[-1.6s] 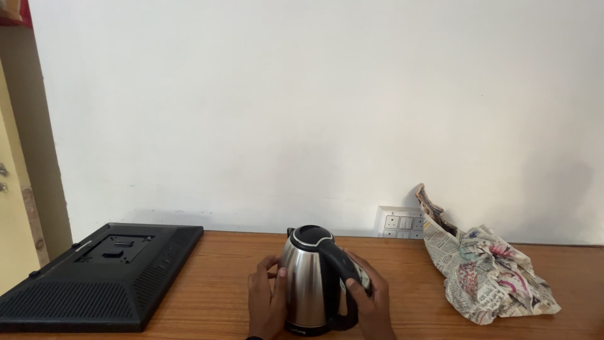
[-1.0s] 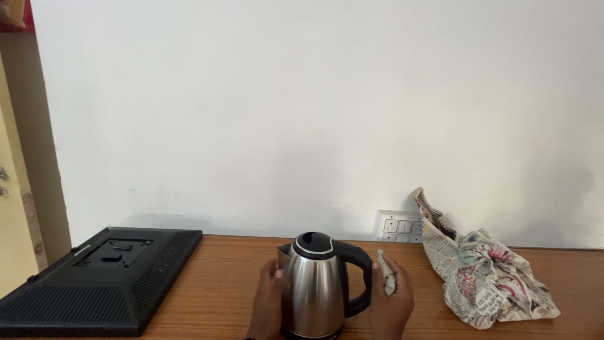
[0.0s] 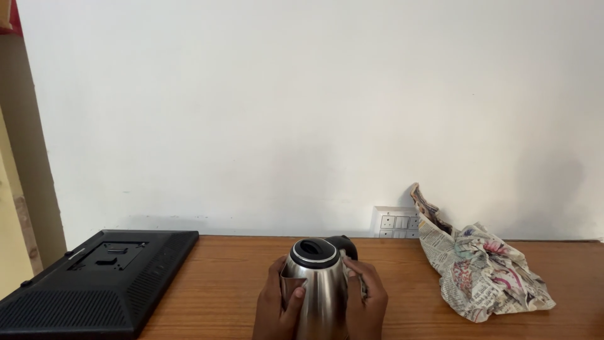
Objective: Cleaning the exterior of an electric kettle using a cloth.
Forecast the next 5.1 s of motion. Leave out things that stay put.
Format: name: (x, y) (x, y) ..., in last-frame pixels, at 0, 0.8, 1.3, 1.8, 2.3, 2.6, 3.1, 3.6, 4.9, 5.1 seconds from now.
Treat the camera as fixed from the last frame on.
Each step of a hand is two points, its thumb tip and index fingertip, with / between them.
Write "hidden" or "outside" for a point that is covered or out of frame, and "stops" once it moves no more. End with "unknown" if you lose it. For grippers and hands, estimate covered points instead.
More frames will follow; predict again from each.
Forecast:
steel electric kettle with black handle: (315, 291) (311, 287) (310, 283) (311, 284) (308, 282) (306, 281) (305, 279) (309, 280) (313, 285) (315, 287)
pale grey-green cloth: (353, 274) (346, 307) (348, 279) (348, 279) (338, 272) (342, 304) (340, 294) (343, 267) (349, 262) (352, 262)
left hand: (300, 282)/(286, 255) (301, 282)/(274, 258) (302, 277)/(274, 256) (282, 272)/(272, 260) (308, 278)/(272, 257) (306, 278)/(272, 257) (306, 275)/(270, 255) (298, 270)/(267, 258) (240, 265)/(273, 278) (267, 274)/(278, 275)
right hand: (353, 272)/(346, 260) (349, 286)/(339, 280) (344, 271)/(338, 262) (337, 272)/(341, 257) (346, 270)/(341, 254) (347, 291)/(342, 284) (345, 285)/(350, 276) (349, 267)/(346, 251) (351, 270)/(354, 252) (352, 271)/(354, 253)

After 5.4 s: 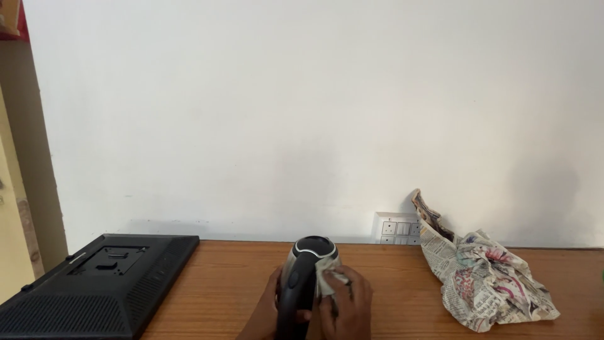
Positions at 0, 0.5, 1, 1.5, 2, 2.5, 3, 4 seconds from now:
steel electric kettle with black handle: (310, 288) (309, 283) (305, 281) (304, 278) (303, 283) (319, 292) (327, 294) (316, 293)
pale grey-green cloth: (327, 280) (326, 301) (321, 312) (328, 302) (351, 299) (382, 283) (361, 275) (345, 280)
left hand: (296, 288)/(289, 267) (302, 299)/(278, 259) (298, 298)/(270, 255) (299, 305)/(269, 259) (293, 278)/(271, 258) (290, 274)/(282, 270) (333, 300)/(294, 261) (306, 281)/(285, 264)
right hand: (328, 295)/(328, 273) (329, 308)/(324, 298) (319, 316)/(313, 305) (332, 305)/(324, 299) (329, 301)/(336, 274) (370, 275)/(381, 262) (368, 277)/(369, 263) (338, 284)/(348, 264)

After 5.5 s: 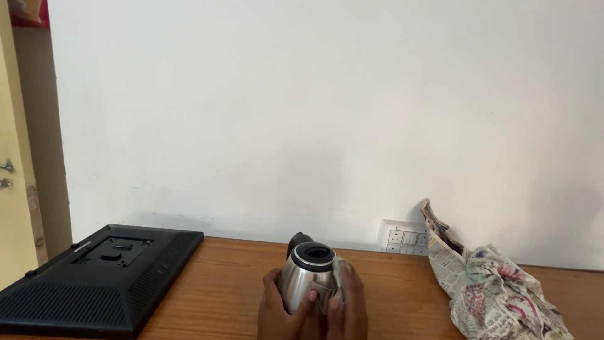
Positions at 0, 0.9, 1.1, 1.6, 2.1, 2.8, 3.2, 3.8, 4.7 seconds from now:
steel electric kettle with black handle: (311, 291) (318, 290) (321, 290) (324, 288) (324, 286) (326, 282) (327, 284) (325, 294) (312, 299)
pale grey-green cloth: (336, 283) (353, 270) (357, 270) (358, 267) (348, 279) (351, 270) (359, 287) (359, 278) (385, 287)
left hand: (314, 288)/(280, 265) (269, 271)/(278, 277) (259, 269)/(274, 284) (296, 284)/(296, 273) (317, 301)/(296, 266) (321, 298)/(297, 263) (325, 302)/(295, 264) (307, 282)/(292, 263) (253, 270)/(266, 274)
right hand: (341, 288)/(347, 263) (351, 280)/(352, 266) (360, 280)/(355, 272) (357, 276)/(358, 257) (343, 278)/(353, 252) (342, 277)/(356, 250) (365, 276)/(362, 268) (368, 278)/(358, 264) (368, 280)/(375, 270)

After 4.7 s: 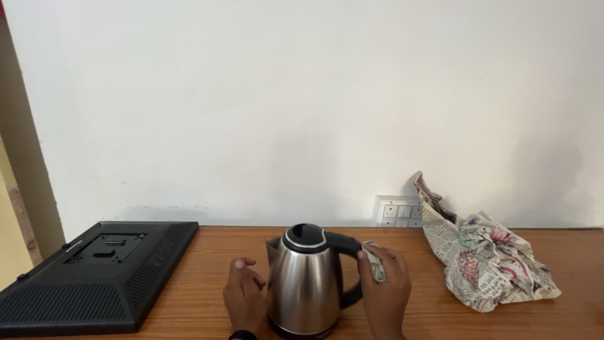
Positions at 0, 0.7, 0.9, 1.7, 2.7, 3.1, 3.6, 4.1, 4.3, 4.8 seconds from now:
steel electric kettle with black handle: (305, 281) (316, 284) (315, 283) (316, 280) (317, 280) (315, 286) (318, 282) stops
pale grey-green cloth: (376, 263) (353, 263) (338, 267) (294, 276) (303, 273) (319, 276) (352, 271) (362, 281) (350, 273) (353, 292)
left hand: (244, 257)/(258, 260) (284, 276)/(277, 246) (307, 289)/(281, 244) (303, 281)/(285, 249) (306, 281)/(288, 249) (314, 288)/(287, 248) (319, 288)/(285, 250) (321, 290)/(286, 251) (319, 289)/(285, 251) (314, 285)/(284, 250)
right hand: (358, 258)/(365, 248) (358, 261)/(345, 251) (352, 271)/(344, 246) (297, 272)/(300, 246) (291, 275)/(303, 245) (323, 262)/(335, 235) (353, 265)/(355, 257) (359, 271)/(357, 266) (358, 266)/(355, 253) (364, 263)/(341, 264)

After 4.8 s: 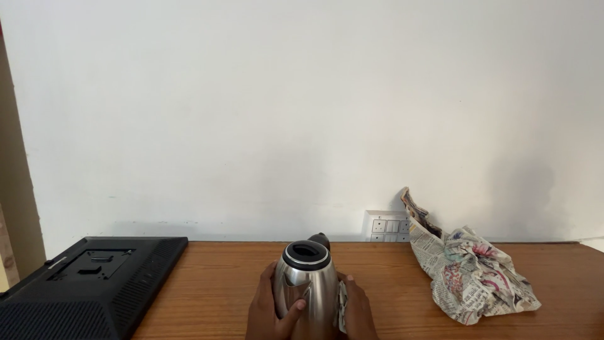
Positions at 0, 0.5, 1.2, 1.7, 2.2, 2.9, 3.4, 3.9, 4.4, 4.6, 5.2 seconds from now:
steel electric kettle with black handle: (306, 291) (305, 291) (306, 288) (304, 289) (302, 286) (308, 289) (308, 290) (303, 287) (301, 285) (296, 282) (285, 277)
pale grey-green cloth: (342, 302) (340, 312) (341, 279) (335, 264) (329, 274) (343, 276) (340, 280) (325, 270) (316, 271) (316, 279) (308, 300)
left hand: (303, 296)/(274, 261) (303, 297)/(273, 261) (287, 284)/(271, 261) (285, 278)/(272, 264) (286, 277)/(272, 262) (232, 270)/(249, 279) (284, 288)/(287, 274) (305, 299)/(278, 263) (297, 293)/(271, 262) (296, 293)/(265, 259) (283, 285)/(249, 256)
right hand: (352, 273)/(330, 274) (348, 275)/(334, 303) (347, 275)/(335, 272) (335, 278)/(335, 261) (319, 277)/(333, 255) (358, 272)/(351, 259) (359, 272)/(343, 252) (327, 274)/(335, 252) (321, 285)/(317, 263) (318, 291)/(313, 273) (309, 303)/(303, 298)

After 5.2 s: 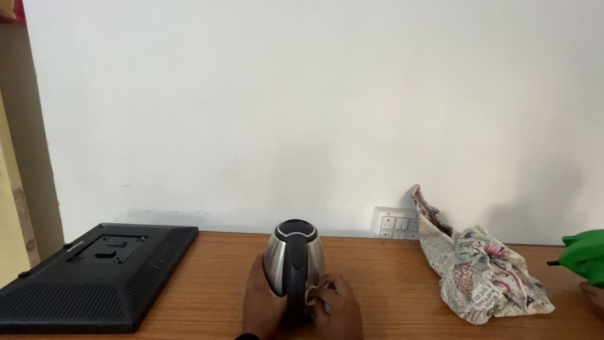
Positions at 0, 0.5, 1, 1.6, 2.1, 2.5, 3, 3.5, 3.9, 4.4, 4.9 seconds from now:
steel electric kettle with black handle: (294, 273) (290, 271) (306, 281) (305, 280) (304, 279) (304, 281) (308, 285) (309, 285) (309, 284) (312, 285) (309, 281)
pale grey-green cloth: (317, 297) (313, 304) (339, 292) (319, 266) (309, 263) (348, 271) (386, 280) (368, 261) (323, 282) (323, 296) (340, 299)
left hand: (293, 280)/(260, 251) (294, 282)/(257, 248) (283, 275)/(267, 260) (308, 292)/(275, 251) (309, 291)/(275, 251) (286, 274)/(265, 258) (299, 285)/(273, 258) (300, 288)/(277, 260) (301, 289)/(277, 260) (310, 301)/(274, 256) (311, 301)/(271, 250)
right hand: (318, 300)/(312, 294) (320, 308)/(311, 300) (342, 275)/(341, 268) (326, 262)/(312, 254) (314, 258)/(306, 246) (341, 283)/(338, 268) (392, 274)/(392, 256) (370, 220)/(370, 207) (355, 209)/(355, 203) (325, 258)/(335, 240) (354, 271)/(367, 265)

